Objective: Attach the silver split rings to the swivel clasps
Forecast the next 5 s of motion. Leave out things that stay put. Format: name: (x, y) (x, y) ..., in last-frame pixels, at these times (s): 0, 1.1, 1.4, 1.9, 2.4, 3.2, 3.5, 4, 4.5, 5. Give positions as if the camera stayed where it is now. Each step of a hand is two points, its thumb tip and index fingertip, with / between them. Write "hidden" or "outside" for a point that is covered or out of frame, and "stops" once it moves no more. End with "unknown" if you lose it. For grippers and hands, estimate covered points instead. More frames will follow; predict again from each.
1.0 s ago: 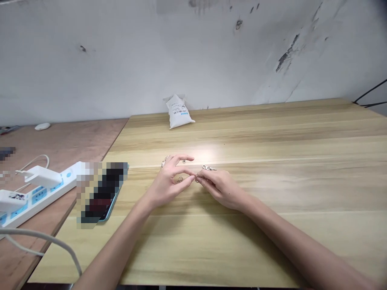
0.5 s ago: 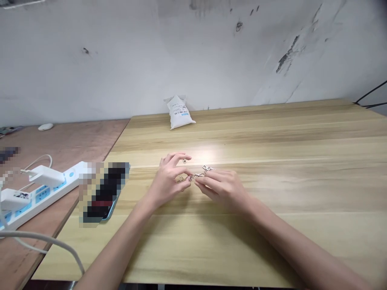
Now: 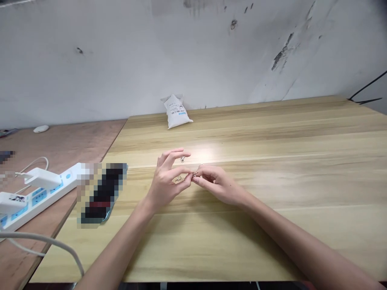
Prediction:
silver swivel clasp: (183, 160) (182, 158) (186, 163) (188, 164) (197, 171) (196, 171) (196, 173) (193, 170) (202, 166) hidden
left hand: (189, 172)/(193, 176) (180, 161)/(182, 160) (182, 160)/(183, 161) (190, 162)/(190, 165) (194, 169)/(201, 169) (192, 174)/(196, 176) (191, 173)/(194, 175) (190, 168)/(192, 169) (193, 173)/(194, 176) (173, 178)/(173, 182)
right hand: (195, 178)/(195, 184) (196, 175)/(193, 171) (196, 176)/(195, 176) (199, 171)/(197, 172) (198, 173)/(193, 178) (199, 172)/(195, 176) (199, 173)/(196, 175) (197, 175)/(200, 179) (203, 171)/(204, 176) (201, 166)/(199, 169)

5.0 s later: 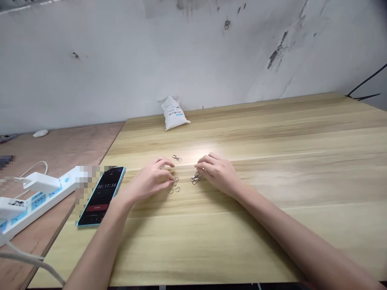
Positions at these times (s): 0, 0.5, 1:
silver swivel clasp: (177, 158) (183, 165) (190, 174)
left hand: (170, 178)/(171, 183) (177, 157)/(177, 162) (184, 172)/(187, 175)
right hand: (198, 166)/(196, 169) (198, 169)/(198, 173) (191, 178)/(189, 180)

